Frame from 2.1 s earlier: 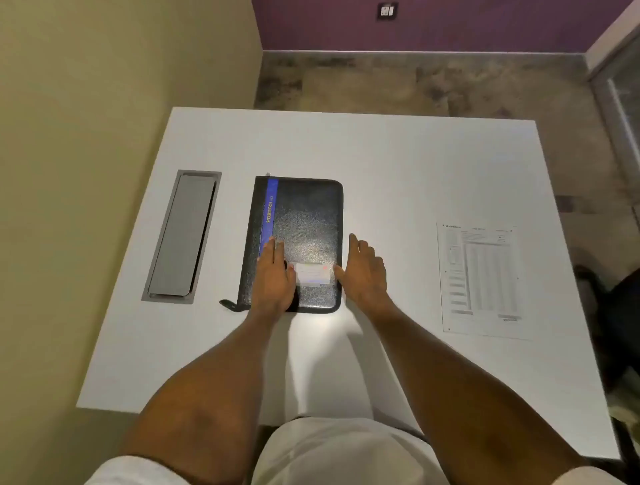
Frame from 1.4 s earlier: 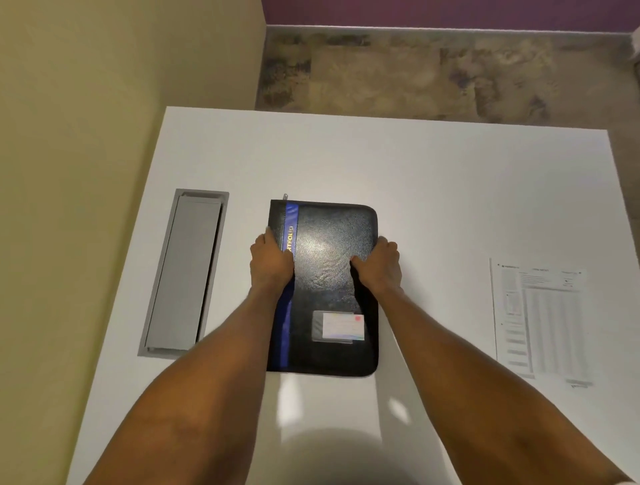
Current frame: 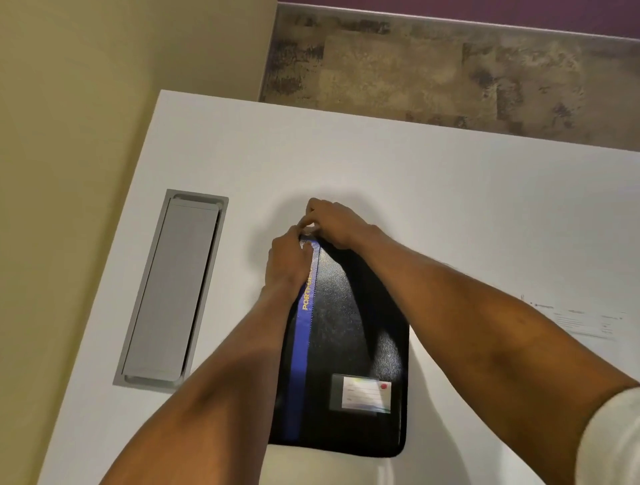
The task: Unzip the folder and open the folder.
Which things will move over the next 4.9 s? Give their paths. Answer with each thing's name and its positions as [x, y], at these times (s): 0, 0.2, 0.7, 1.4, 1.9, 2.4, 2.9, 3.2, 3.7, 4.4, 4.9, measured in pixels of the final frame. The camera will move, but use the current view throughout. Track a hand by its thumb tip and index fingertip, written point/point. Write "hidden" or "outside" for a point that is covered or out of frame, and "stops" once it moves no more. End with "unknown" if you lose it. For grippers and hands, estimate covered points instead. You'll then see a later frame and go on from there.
black zippered portfolio folder with blue stripe: [342, 345] [344, 347] [343, 349] [347, 350] [348, 351] [352, 355] [349, 355] [349, 356] [347, 353] [348, 367] [352, 377]
left hand: [303, 243]/[305, 232] [303, 244]/[307, 239] [304, 241]/[302, 239] [305, 242]/[304, 243] [302, 246]/[303, 245] [369, 259]/[359, 235] [422, 323]/[411, 258] [431, 316]/[411, 260] [424, 315]/[410, 260] [363, 448]/[364, 370] [332, 476]/[341, 403]
right hand: [310, 231]/[300, 229] [314, 229]/[308, 233] [307, 236]/[303, 235] [339, 240]/[338, 245] [408, 253]/[406, 253] [427, 295]/[423, 296] [431, 293]/[426, 297] [431, 314]/[426, 317] [418, 383]/[413, 378] [419, 443]/[412, 445] [430, 460]/[424, 464]

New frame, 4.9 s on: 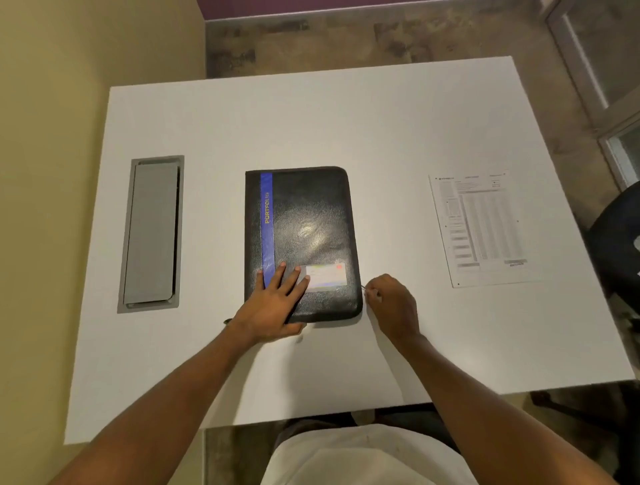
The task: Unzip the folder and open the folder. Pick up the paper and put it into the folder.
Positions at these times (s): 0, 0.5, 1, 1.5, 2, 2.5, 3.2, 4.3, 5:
black zippered portfolio folder with blue stripe: [302, 244] [314, 237] [317, 234] [313, 237] [300, 237] [253, 248] [255, 252] [247, 252] [247, 252]
left hand: [305, 326]/[303, 277] [330, 317]/[327, 269] [335, 312]/[332, 268] [309, 313]/[317, 281] [281, 318]/[266, 289] [212, 328]/[219, 324] [210, 334]/[208, 339] [457, 216]/[442, 208] [471, 222]/[445, 218]
right hand: [375, 293]/[372, 297] [355, 328]/[353, 327] [290, 346]/[289, 349] [361, 342]/[352, 330] [343, 311]/[337, 274] [353, 320]/[345, 283] [355, 323]/[346, 286] [505, 229]/[518, 204] [516, 223]/[532, 210]

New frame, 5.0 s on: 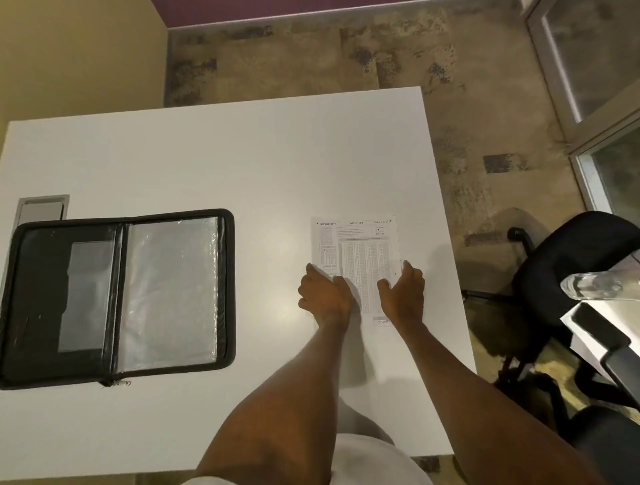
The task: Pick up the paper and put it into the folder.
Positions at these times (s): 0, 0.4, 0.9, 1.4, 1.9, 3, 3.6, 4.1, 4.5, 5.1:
white printed paper answer sheets: [355, 275] [357, 278] [357, 280] [339, 273] [319, 256] [329, 268] [255, 286] [185, 281] [198, 254] [206, 225]
left hand: [334, 279]/[313, 271] [327, 269]/[318, 277] [318, 289]/[322, 290] [290, 273]/[295, 265] [289, 262]/[291, 249] [302, 282]/[301, 269] [210, 295]/[223, 285] [132, 297]/[147, 288] [114, 234]/[123, 231] [134, 231]/[136, 228]
right hand: [383, 281]/[406, 266] [386, 279]/[407, 265] [387, 281]/[406, 267] [365, 261]/[363, 248] [346, 253]/[347, 244] [345, 281]/[350, 268] [268, 293]/[271, 272] [202, 279]/[203, 269] [213, 248]/[217, 246] [212, 225]/[224, 224]

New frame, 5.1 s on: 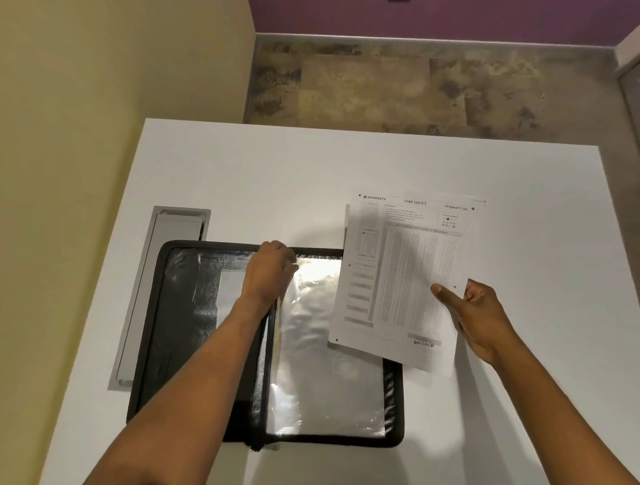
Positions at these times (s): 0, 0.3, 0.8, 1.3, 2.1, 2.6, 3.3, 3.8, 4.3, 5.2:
white printed paper answer sheets: [405, 280] [407, 281] [418, 259] [366, 173] [318, 188] [317, 199] [316, 208] [320, 214] [322, 222] [329, 241]
left hand: [294, 266]/[294, 262] [297, 268]/[296, 264] [302, 263]/[302, 266] [303, 267]/[303, 269] [308, 269]/[308, 266] [371, 274]/[366, 266] [365, 265]/[375, 265] [373, 283]/[381, 276] [376, 265]/[377, 267] [373, 249]/[373, 254]
right hand: [434, 288]/[430, 283] [436, 286]/[433, 277] [444, 268]/[444, 258] [400, 185]/[401, 172] [348, 191]/[345, 183] [342, 200]/[339, 194] [337, 203]/[335, 199] [341, 211]/[342, 207] [344, 219]/[346, 217] [368, 236]/[365, 232]

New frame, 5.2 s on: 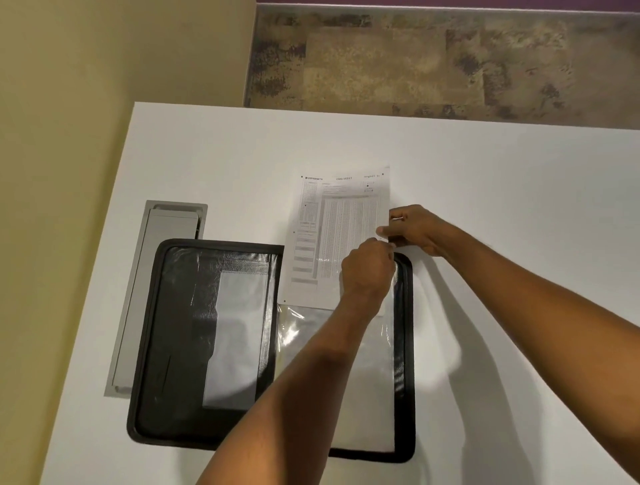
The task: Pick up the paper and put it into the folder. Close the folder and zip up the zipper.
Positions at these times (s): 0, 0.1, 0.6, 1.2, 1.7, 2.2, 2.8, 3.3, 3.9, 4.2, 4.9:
white printed paper answer sheets: [336, 240] [335, 251] [335, 261] [332, 295] [330, 328] [339, 341] [337, 345] [336, 360] [336, 363] [348, 370] [348, 370]
left hand: [385, 250]/[385, 255] [385, 250]/[383, 256] [387, 253]/[386, 257] [383, 261]/[385, 274] [391, 259]/[393, 262] [376, 265]/[384, 258] [315, 266]/[314, 267] [314, 260]/[313, 264] [310, 266]/[304, 268] [303, 260]/[303, 267] [211, 278]/[194, 252]
right hand: [380, 235]/[377, 230] [383, 249]/[381, 243] [385, 222]/[386, 223] [383, 227]/[378, 226] [403, 262]/[382, 268] [383, 280]/[379, 269] [384, 269]/[383, 273] [386, 268]/[386, 272] [384, 269]/[389, 276] [385, 272]/[390, 271] [349, 372]/[359, 334]

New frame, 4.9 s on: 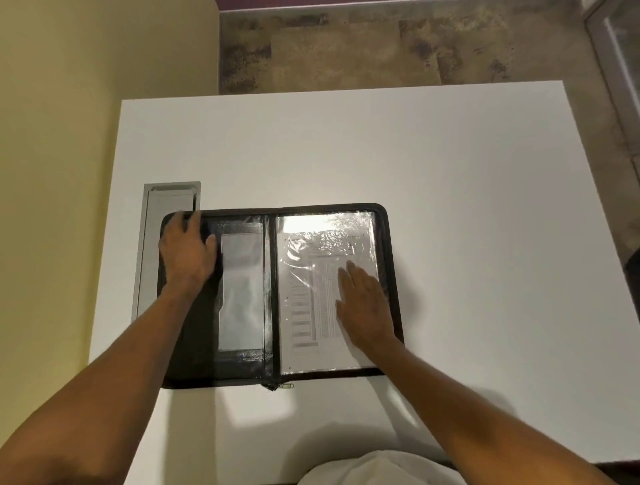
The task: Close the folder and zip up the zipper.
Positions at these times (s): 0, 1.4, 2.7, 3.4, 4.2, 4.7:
black zippered portfolio folder with blue stripe: [273, 296] [312, 332] [368, 308] [370, 321] stops
left hand: [212, 237]/[195, 217] [228, 241]/[215, 258] [375, 330]/[369, 291] [314, 415]/[309, 397] [306, 410]/[311, 415] [305, 411]/[308, 417]
right hand: [341, 300]/[345, 268] [306, 351]/[326, 307] [411, 353]/[426, 314] [352, 424]/[354, 426] [330, 430]/[334, 433] [386, 417]/[392, 426]

